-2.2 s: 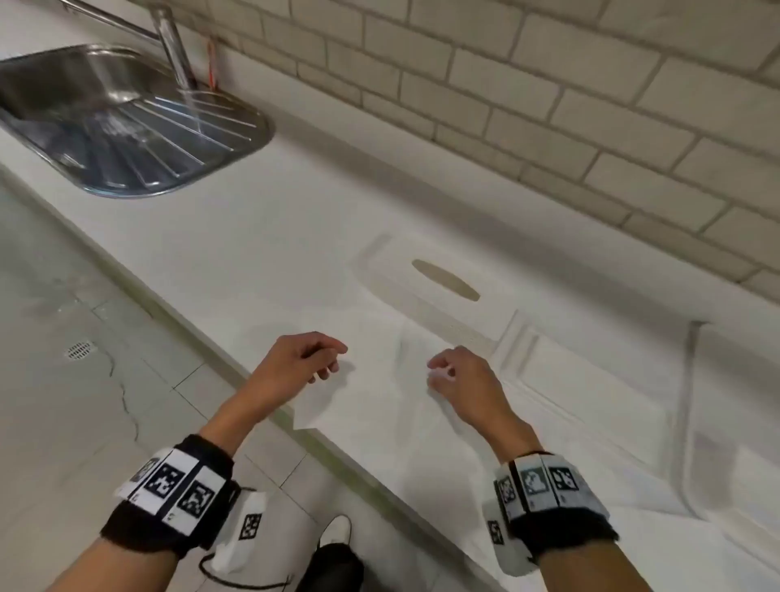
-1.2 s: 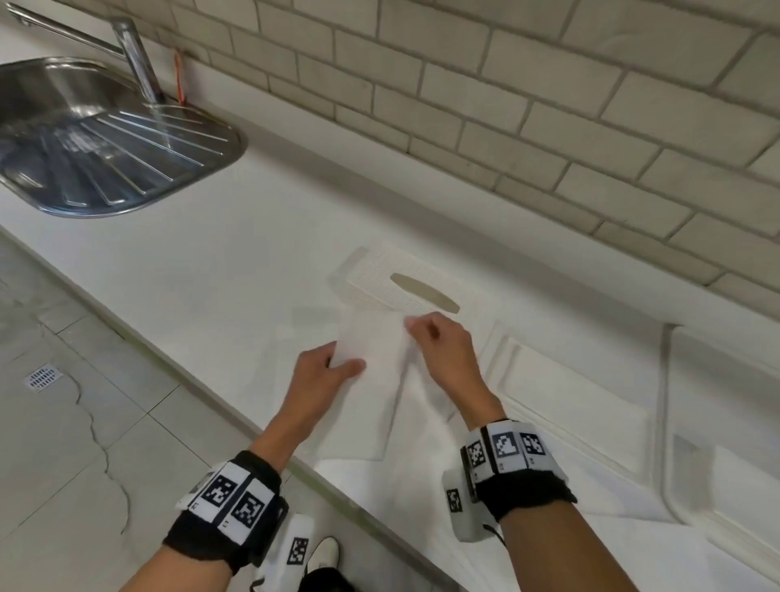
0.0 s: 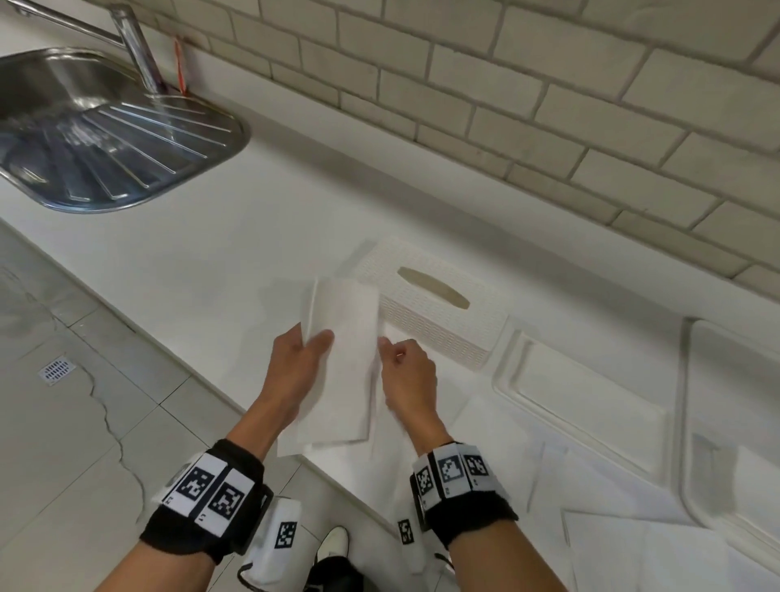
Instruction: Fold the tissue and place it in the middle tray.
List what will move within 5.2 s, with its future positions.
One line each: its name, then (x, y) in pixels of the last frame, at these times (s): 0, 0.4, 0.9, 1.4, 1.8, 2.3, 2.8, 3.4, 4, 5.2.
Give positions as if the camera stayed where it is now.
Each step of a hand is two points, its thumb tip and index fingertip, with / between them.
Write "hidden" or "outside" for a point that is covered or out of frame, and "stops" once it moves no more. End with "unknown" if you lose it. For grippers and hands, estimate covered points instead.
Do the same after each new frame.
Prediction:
bunch of white folded tissues: (340, 363) (327, 366) (323, 366) (363, 360) (336, 356) (332, 353) (387, 337) (403, 351) (403, 354) (387, 373)
left hand: (328, 331)/(332, 330) (318, 333)/(324, 332) (307, 333)/(314, 331) (330, 303)/(349, 308) (325, 319)/(330, 321) (320, 319)/(328, 314) (384, 314)/(383, 301) (392, 347)/(389, 320) (393, 352)/(380, 317) (345, 369)/(351, 347)
right hand: (379, 338)/(382, 354) (369, 374)/(390, 367) (461, 339)/(460, 356) (383, 330)/(376, 330) (377, 379)/(393, 367) (429, 314)/(428, 301) (389, 336)/(425, 298) (395, 356)/(403, 332) (399, 355)/(405, 330) (423, 383)/(426, 366)

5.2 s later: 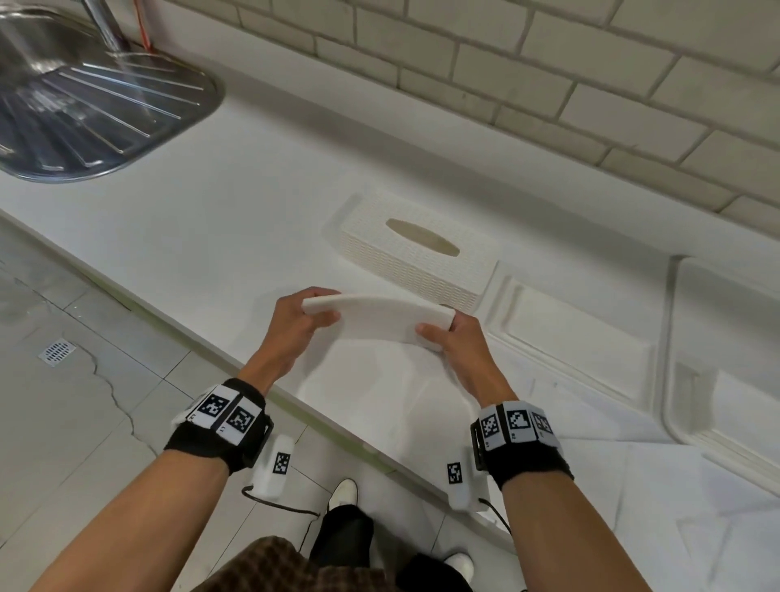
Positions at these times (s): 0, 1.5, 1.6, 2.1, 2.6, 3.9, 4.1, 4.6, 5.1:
bunch of white folded tissues: (379, 317) (661, 334) (658, 333) (646, 337) (636, 359) stops
bunch of white folded tissues: hidden hidden hidden hidden (449, 395) (399, 296) (401, 294) (457, 325) (405, 298)
left hand: (338, 320)/(343, 297) (543, 307)/(535, 292) (544, 307)/(533, 287) (532, 314)/(520, 295) (438, 280)/(441, 268) (394, 274)/(401, 276) (392, 264)/(400, 258) (434, 259)/(462, 268) (398, 277)/(405, 271)
right hand: (416, 329)/(418, 312) (646, 349)/(661, 339) (643, 351)/(657, 341) (632, 364)/(651, 351) (482, 371)/(500, 344) (472, 366)/(472, 358) (501, 324)/(506, 323) (496, 271)/(498, 269) (450, 398)/(454, 373)

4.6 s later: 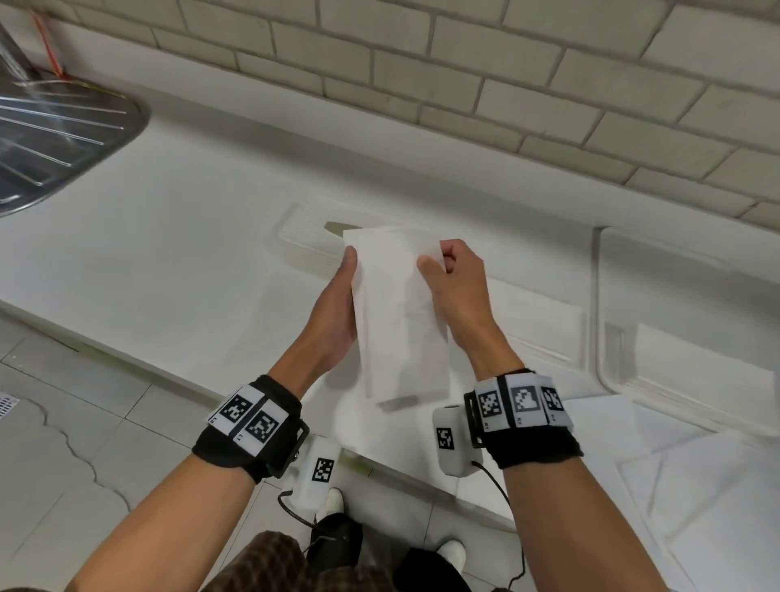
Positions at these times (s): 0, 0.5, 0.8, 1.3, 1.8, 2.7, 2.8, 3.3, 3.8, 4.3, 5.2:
bunch of white folded tissues: (400, 314) (350, 296) (337, 273) (410, 307) (427, 304) (421, 331) (433, 316) (404, 333) (410, 338) (549, 284) (558, 319)
left hand: (362, 252)/(392, 258) (335, 274)/(342, 268) (313, 265)/(321, 256) (388, 254)/(410, 260) (415, 306)/(418, 284) (414, 322)/(412, 315) (385, 313)/(384, 299) (353, 328)/(359, 312) (357, 319)/(363, 312) (492, 266)/(486, 265) (485, 272)/(476, 247)
right hand: (423, 257)/(424, 255) (404, 385)/(406, 361) (440, 321)/(451, 295) (418, 292)/(425, 276) (422, 316)/(428, 289) (455, 306)/(452, 302) (481, 304)/(477, 291) (442, 348)/(445, 329) (457, 347)/(453, 340) (595, 296)/(615, 285) (565, 330)/(571, 323)

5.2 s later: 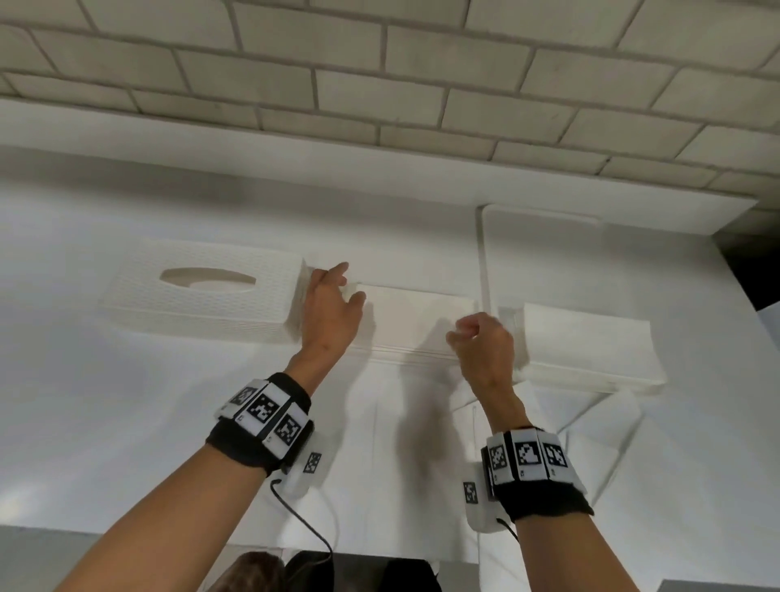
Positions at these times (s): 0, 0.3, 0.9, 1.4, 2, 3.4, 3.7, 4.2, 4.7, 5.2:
bunch of white folded tissues: (408, 433) (408, 433) (365, 361) (355, 366) (348, 359) (366, 355) (356, 357) (352, 348) (378, 350) (376, 339)
left hand: (357, 290)/(344, 263) (356, 321)/(363, 306) (354, 351)/(350, 336) (343, 357)/(339, 341) (336, 350)/(335, 336) (355, 342)/(350, 321) (348, 348)/(338, 322) (343, 340)/(343, 326) (361, 341)/(363, 317) (368, 361)/(362, 323)
right hand: (453, 332)/(460, 321) (418, 402)/(424, 374) (435, 414)/(430, 367) (426, 437)/(418, 428) (445, 386)/(440, 385) (447, 402)/(468, 371) (460, 441)/(469, 413) (430, 404)/(433, 399) (389, 332)/(421, 281) (373, 392)/(374, 349)

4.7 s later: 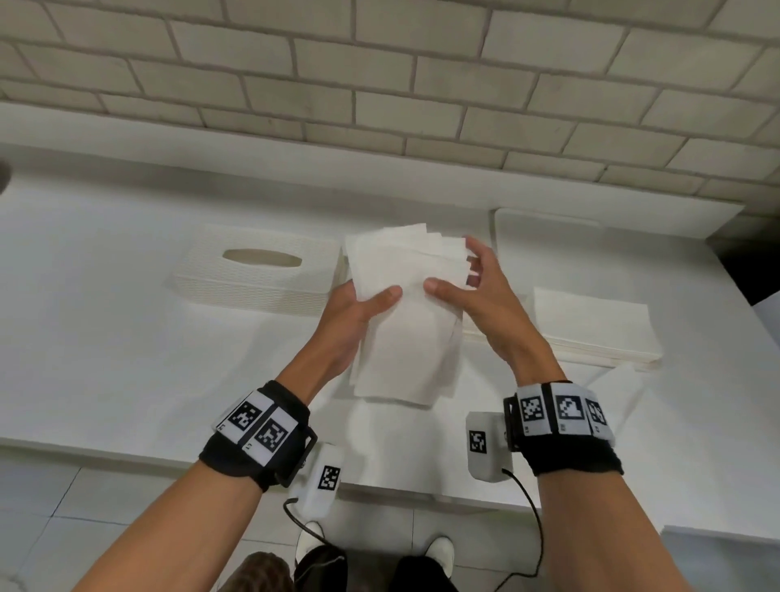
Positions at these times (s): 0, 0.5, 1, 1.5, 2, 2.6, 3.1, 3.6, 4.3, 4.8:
bunch of white folded tissues: (408, 315) (407, 307) (408, 324) (415, 321) (412, 331) (405, 341) (394, 344) (390, 349) (389, 353) (436, 285)
left hand: (401, 292)/(402, 275) (407, 308)/(401, 280) (414, 316)/(414, 294) (408, 315)/(402, 288) (408, 323)/(403, 298) (389, 334)/(387, 324) (354, 333)/(352, 324) (350, 345)/(351, 330) (339, 355)/(339, 335) (381, 280)/(378, 273)
right hand: (425, 283)/(449, 248) (409, 336)/(408, 305) (403, 325)/(402, 306) (406, 329)/(406, 305) (410, 332)/(410, 311) (440, 316)/(435, 308) (430, 355)/(431, 329) (429, 359)/(431, 343) (430, 365)/(430, 348) (482, 291)/(494, 279)

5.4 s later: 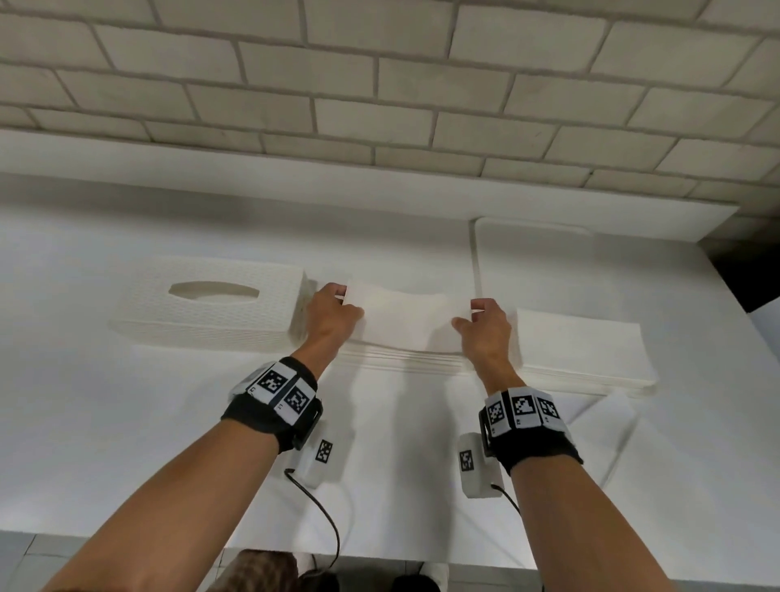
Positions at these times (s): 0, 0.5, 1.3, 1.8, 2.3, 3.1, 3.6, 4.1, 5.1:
bunch of white folded tissues: (609, 476) (609, 476) (609, 476) (626, 442) (514, 402) (545, 409) (471, 409) (478, 424) (405, 372)
left hand: (359, 309)/(350, 292) (364, 310)/(348, 279) (573, 395)/(586, 397) (639, 417)/(620, 399) (521, 372)/(521, 365) (544, 329)/(565, 359) (473, 364)/(476, 360) (462, 354)/(475, 356) (399, 362)/(395, 339)
right hand: (459, 317)/(472, 303) (472, 326)/(482, 310) (655, 473)/(706, 472) (635, 412)/(641, 385) (586, 474)/(586, 438) (564, 358)/(575, 362) (606, 444)/(644, 439) (494, 402)/(493, 384) (399, 376)/(403, 345)

